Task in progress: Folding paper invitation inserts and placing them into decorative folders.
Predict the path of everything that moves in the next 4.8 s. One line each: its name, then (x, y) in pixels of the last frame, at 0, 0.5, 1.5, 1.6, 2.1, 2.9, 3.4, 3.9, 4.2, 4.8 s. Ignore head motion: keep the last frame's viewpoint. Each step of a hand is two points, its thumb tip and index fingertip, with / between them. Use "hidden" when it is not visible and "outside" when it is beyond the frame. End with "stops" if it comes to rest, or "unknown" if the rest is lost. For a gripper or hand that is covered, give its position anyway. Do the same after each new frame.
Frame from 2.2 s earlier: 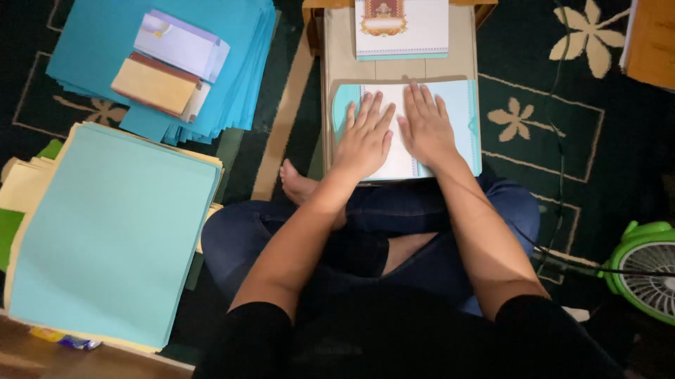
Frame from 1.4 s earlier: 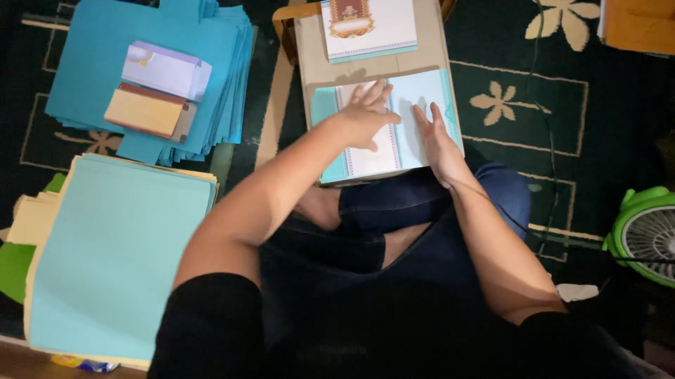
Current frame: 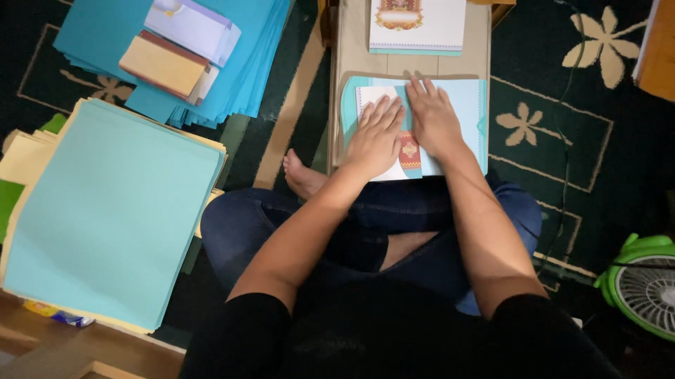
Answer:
white and teal invitation card: (388, 133) (389, 134) (388, 130) (387, 130) (386, 133) (392, 121) (431, 35) (421, 10) (420, 17) (420, 17)
left hand: (400, 136)/(405, 108) (387, 130)/(399, 106) (400, 132)/(408, 129) (394, 127)/(403, 123) (396, 129)/(397, 102) (385, 161)/(400, 148) (387, 59)/(359, 26) (393, 46)/(385, 19) (383, 42)/(379, 16) (343, 123)/(333, 113)
right hand: (416, 111)/(408, 85) (420, 175)/(415, 145) (418, 160)/(416, 138) (413, 170)/(406, 143) (402, 116)/(402, 88) (490, 113)/(448, 96) (469, 58)/(474, 41) (438, 38)/(468, 10) (456, 49)/(476, 17) (473, 131)/(484, 117)

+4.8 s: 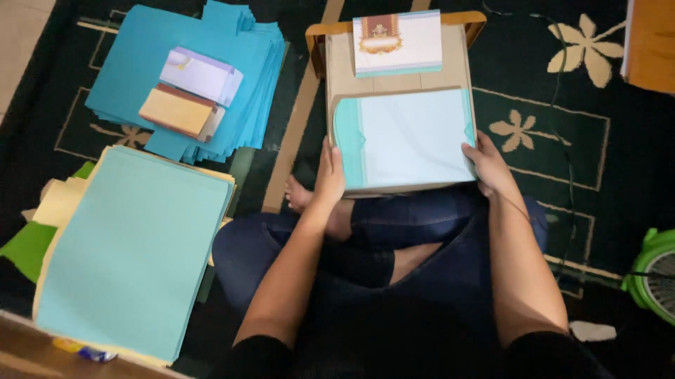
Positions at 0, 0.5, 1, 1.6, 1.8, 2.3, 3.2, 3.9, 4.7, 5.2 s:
white and teal invitation card: (404, 139) (398, 125) (407, 137) (401, 131) (402, 134) (408, 129) (402, 129) (383, 137) (372, 143) (377, 140)
left hand: (334, 146)/(326, 138) (332, 138)/(315, 125) (361, 131)/(335, 118) (381, 139)/(372, 109) (409, 157)/(414, 139) (409, 151)/(411, 146) (399, 127)/(404, 126) (386, 136)/(386, 114) (379, 136)/(379, 112) (378, 135)/(374, 109)
right hand: (458, 141)/(469, 128) (457, 130)/(469, 109) (460, 122)/(473, 122) (461, 126)/(475, 127) (453, 136)/(472, 129) (473, 122)/(464, 122) (447, 124)/(448, 116) (411, 136)/(401, 126) (417, 194)/(407, 178) (404, 165)/(416, 149)

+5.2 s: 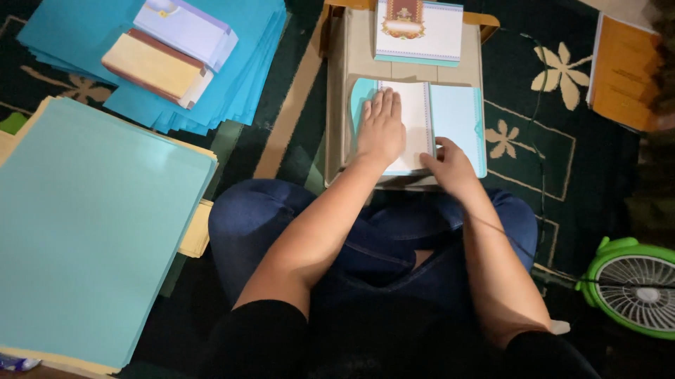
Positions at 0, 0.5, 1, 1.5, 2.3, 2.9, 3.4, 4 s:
white and teal invitation card: (401, 126) (443, 48) (410, 122) (399, 126) (406, 125) (414, 124) (399, 125) (396, 126)
left hand: (399, 122)/(397, 94) (401, 80)/(395, 66) (405, 112)/(411, 96) (411, 128)/(407, 101) (407, 123)/(411, 126) (413, 123)/(426, 129) (403, 116)/(398, 91) (402, 119)/(394, 92)
right hand: (421, 156)/(431, 141) (472, 105)/(510, 80) (432, 144)/(437, 118) (434, 145)/(425, 122) (463, 144)/(442, 139) (455, 128)/(448, 109) (419, 144)/(417, 136) (405, 119)/(412, 93)

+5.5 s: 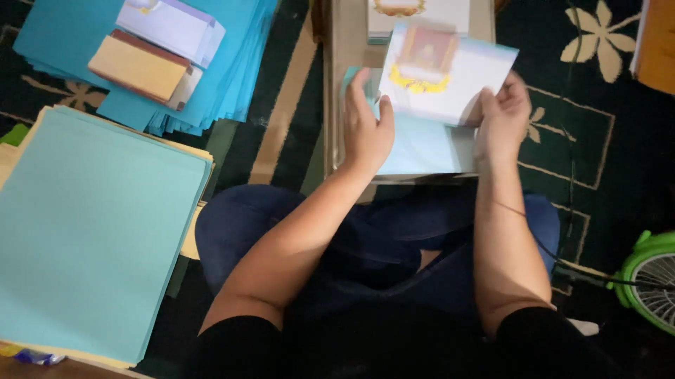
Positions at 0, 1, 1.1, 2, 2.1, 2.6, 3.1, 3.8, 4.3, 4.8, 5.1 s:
white and teal invitation card: (445, 76) (418, 19) stops
white and teal invitation card: (417, 147) (417, 147) (417, 147) (481, 110) (479, 110) (459, 109) (433, 114) (392, 130) (380, 141) (387, 149) (407, 89)
left hand: (383, 97)/(367, 72) (429, 149)/(430, 111) (430, 150)/(433, 113) (431, 116)/(427, 107) (428, 119)/(425, 107) (405, 125)/(411, 100) (402, 112)/(401, 83) (398, 111)/(397, 79) (390, 115)/(394, 84) (412, 116)/(417, 116) (374, 76)/(369, 73)
right hand: (484, 92)/(498, 71) (474, 124)/(496, 113) (474, 123)/(496, 110) (441, 124)/(439, 106) (439, 127)/(437, 107) (526, 108)/(522, 84) (426, 147)/(422, 115) (414, 148)/(425, 113) (437, 154)/(440, 134) (467, 124)/(463, 121) (458, 115)/(483, 87)

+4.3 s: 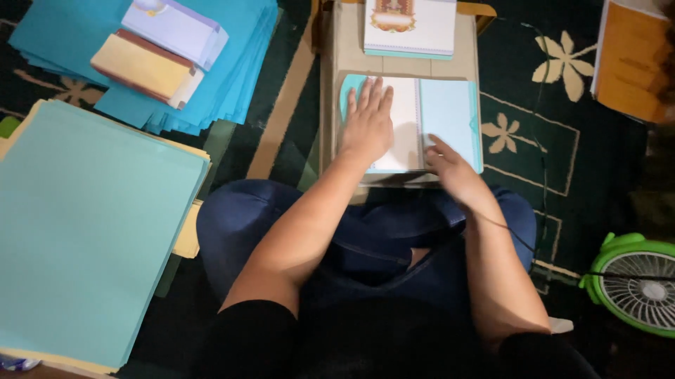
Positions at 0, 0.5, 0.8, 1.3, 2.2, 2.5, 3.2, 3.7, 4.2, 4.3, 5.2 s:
white and teal invitation card: (390, 123) (414, 132) (412, 82) (382, 126) (380, 131) (381, 128) (387, 126) (382, 130) (379, 131) (379, 128) (429, 92)
left hand: (387, 117)/(391, 89) (408, 116)/(414, 115) (377, 78)/(371, 76) (390, 119)/(406, 82) (391, 124)/(387, 97) (384, 120)/(390, 112) (409, 118)/(410, 121) (387, 120)/(384, 92) (388, 121)/(383, 94) (406, 147)/(392, 112) (381, 99)/(383, 92)
right hand: (430, 152)/(431, 136) (457, 124)/(453, 121) (449, 116)/(470, 93) (422, 137)/(421, 127) (415, 157)/(404, 127) (452, 122)/(432, 124) (437, 134)/(414, 142) (404, 130)/(394, 107) (404, 149)/(407, 117) (406, 149)/(412, 116) (459, 103)/(461, 93)

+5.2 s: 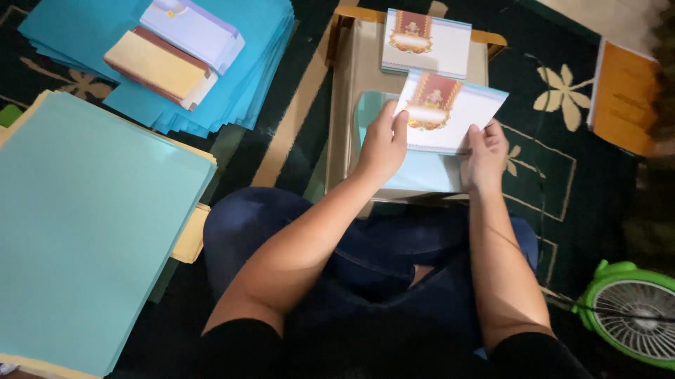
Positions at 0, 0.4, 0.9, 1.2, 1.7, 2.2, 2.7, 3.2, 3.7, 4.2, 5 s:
white and teal invitation card: (447, 113) (436, 44) (428, 54) stops
white and teal invitation card: (422, 168) (422, 168) (422, 168) (422, 168) (426, 144) (444, 136) (422, 136) (406, 139) (404, 140) (408, 142) (426, 127)
left hand: (403, 116)/(405, 109) (424, 149)/(431, 138) (442, 172)/(444, 142) (442, 176)/(441, 140) (442, 175)/(441, 144) (451, 134)/(446, 140) (433, 144)/(419, 117) (414, 138)/(409, 109) (408, 137)/(410, 109) (400, 139)/(408, 112) (401, 112)/(396, 98)
right hand: (474, 125)/(476, 116) (474, 45)/(471, 45) (488, 66)/(506, 44) (474, 155)/(487, 152) (482, 169)/(493, 162) (469, 172)/(447, 155) (462, 173)/(455, 151) (433, 160)/(429, 137) (421, 176)/(430, 144) (436, 167)/(453, 150) (450, 149)/(467, 130)

